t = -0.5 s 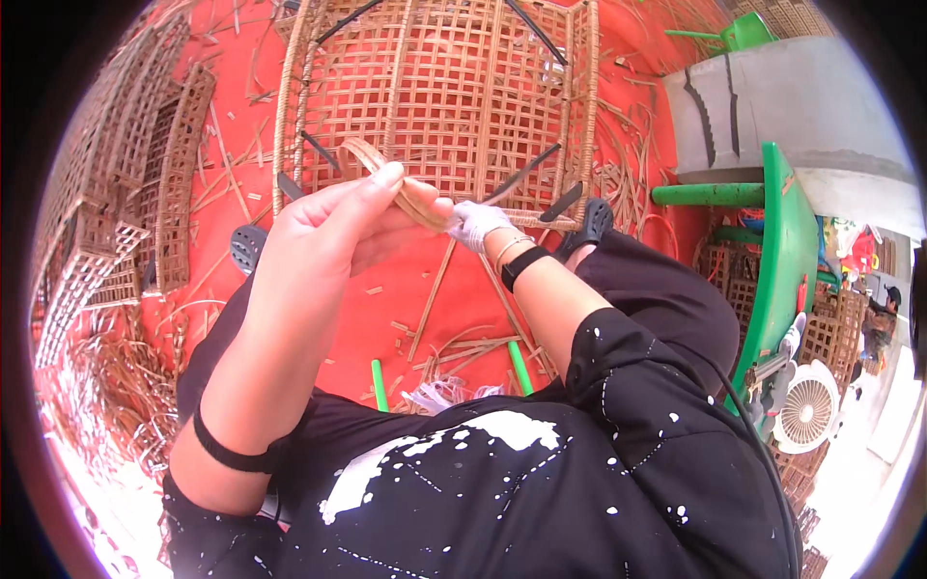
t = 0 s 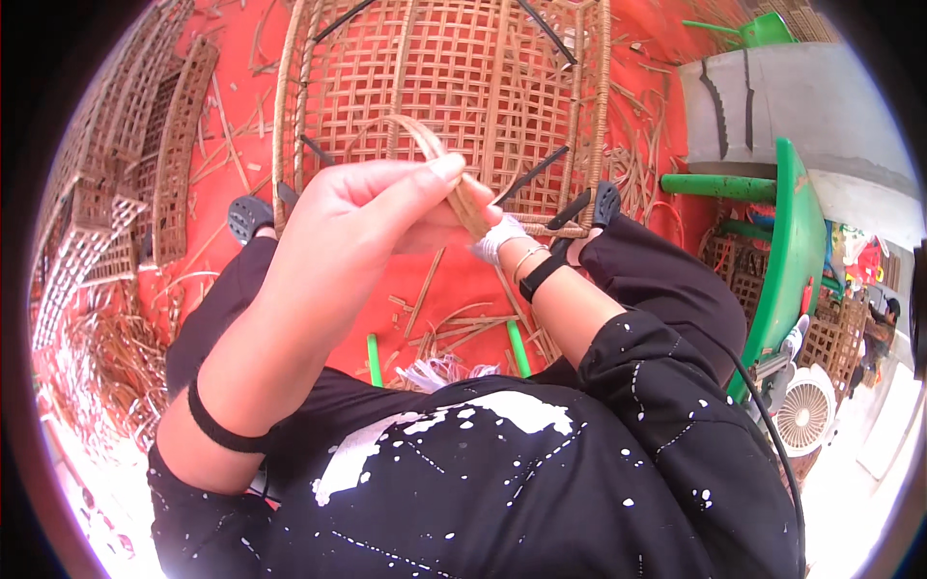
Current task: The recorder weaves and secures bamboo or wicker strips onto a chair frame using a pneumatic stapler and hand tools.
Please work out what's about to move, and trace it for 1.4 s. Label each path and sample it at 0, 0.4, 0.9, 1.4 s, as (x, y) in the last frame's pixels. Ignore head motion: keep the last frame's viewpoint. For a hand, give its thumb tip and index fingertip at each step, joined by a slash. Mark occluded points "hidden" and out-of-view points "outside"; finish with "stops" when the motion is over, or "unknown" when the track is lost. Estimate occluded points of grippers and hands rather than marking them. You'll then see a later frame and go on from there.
thin bamboo strips: (455, 182) (465, 182) (448, 175) (451, 164)
woven wicker chair frame: (442, 98) (445, 109) (462, 129) (457, 156)
left hand: (445, 156)/(483, 199) (463, 158)/(498, 204) (434, 142)/(472, 181) (445, 134)/(481, 165)
right hand: (463, 234)/(465, 228) (461, 240)/(462, 231) (436, 261)/(440, 253) (481, 225)/(503, 239)

